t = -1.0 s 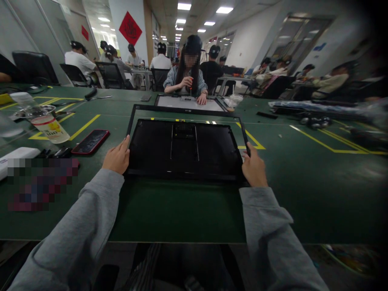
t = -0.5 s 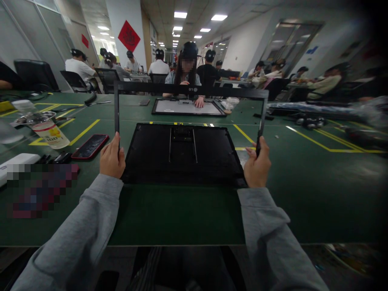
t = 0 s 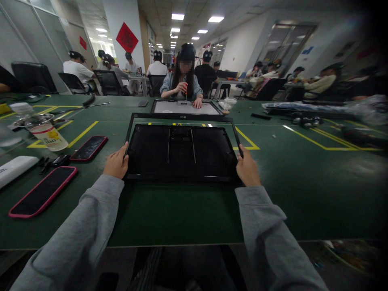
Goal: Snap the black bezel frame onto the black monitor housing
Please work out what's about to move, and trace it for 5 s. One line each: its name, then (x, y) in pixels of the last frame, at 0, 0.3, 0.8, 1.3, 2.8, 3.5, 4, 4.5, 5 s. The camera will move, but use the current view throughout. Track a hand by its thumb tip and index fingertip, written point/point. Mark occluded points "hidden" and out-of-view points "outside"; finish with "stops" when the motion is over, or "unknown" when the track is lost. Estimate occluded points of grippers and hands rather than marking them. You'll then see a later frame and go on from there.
right hand: (239, 156)/(241, 145) (238, 158)/(238, 148) (237, 160)/(237, 150) (237, 160)/(237, 150) (234, 160)/(237, 150) stops

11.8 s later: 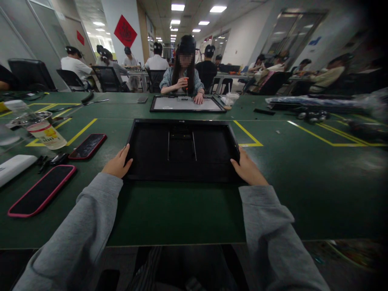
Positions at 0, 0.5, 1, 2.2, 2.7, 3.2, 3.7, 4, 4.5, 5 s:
right hand: (232, 158)/(238, 146) (232, 158)/(239, 146) (232, 158)/(238, 146) (229, 159)/(236, 144) (229, 159)/(237, 146) (229, 159)/(237, 145) (230, 159)/(238, 147) (237, 158)/(240, 148) (240, 158)/(241, 147) (241, 156)/(241, 147)

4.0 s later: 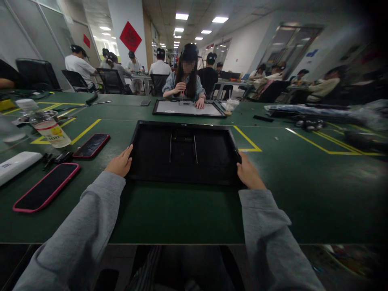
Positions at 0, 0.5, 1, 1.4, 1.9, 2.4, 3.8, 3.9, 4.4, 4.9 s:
black bezel frame: (184, 153) (184, 153) (185, 153) (185, 153) (186, 146) (190, 133) (184, 153) stops
left hand: (132, 158)/(132, 145) (131, 158)/(132, 145) (130, 157)/(131, 145) (129, 158)/(131, 145) (127, 152)/(123, 136) (121, 149)/(109, 131) (130, 157)/(129, 144) stops
right hand: (237, 162)/(239, 152) (239, 162)/(240, 152) (240, 160)/(241, 152) (240, 161)/(241, 153) (247, 155)/(251, 145) unknown

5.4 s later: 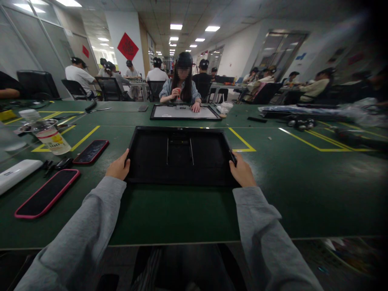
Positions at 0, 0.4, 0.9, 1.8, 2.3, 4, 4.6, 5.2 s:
black bezel frame: (180, 155) (180, 156) (181, 156) (180, 155) (181, 156) (190, 154) (220, 151) (187, 157)
black monitor housing: (180, 156) (180, 156) (181, 157) (180, 156) (181, 157) (189, 155) (219, 152) (187, 158)
left hand: (129, 160)/(128, 149) (130, 160)/(128, 149) (131, 161)/(128, 149) (131, 161)/(128, 149) (131, 161)/(128, 149) (142, 160)/(139, 147) (173, 154)/(170, 142) (138, 158)/(134, 149)

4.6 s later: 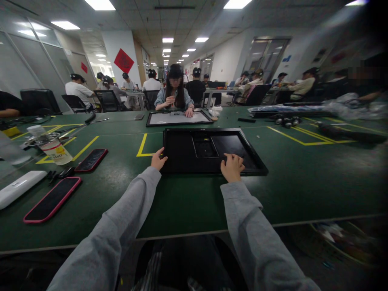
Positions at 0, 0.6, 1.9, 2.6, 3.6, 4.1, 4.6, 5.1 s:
black bezel frame: (209, 151) (180, 159) (177, 146) (178, 151) (177, 154) stops
black monitor housing: (209, 152) (180, 160) stops
left hand: (167, 157)/(164, 146) (135, 162)/(131, 155) (126, 159)/(120, 149) (128, 160)/(124, 151) (130, 160)/(126, 153) stops
right hand: (224, 161)/(224, 155) (221, 160)/(223, 152) (232, 154)/(235, 141) (228, 155)/(230, 145) (226, 157)/(227, 148) stops

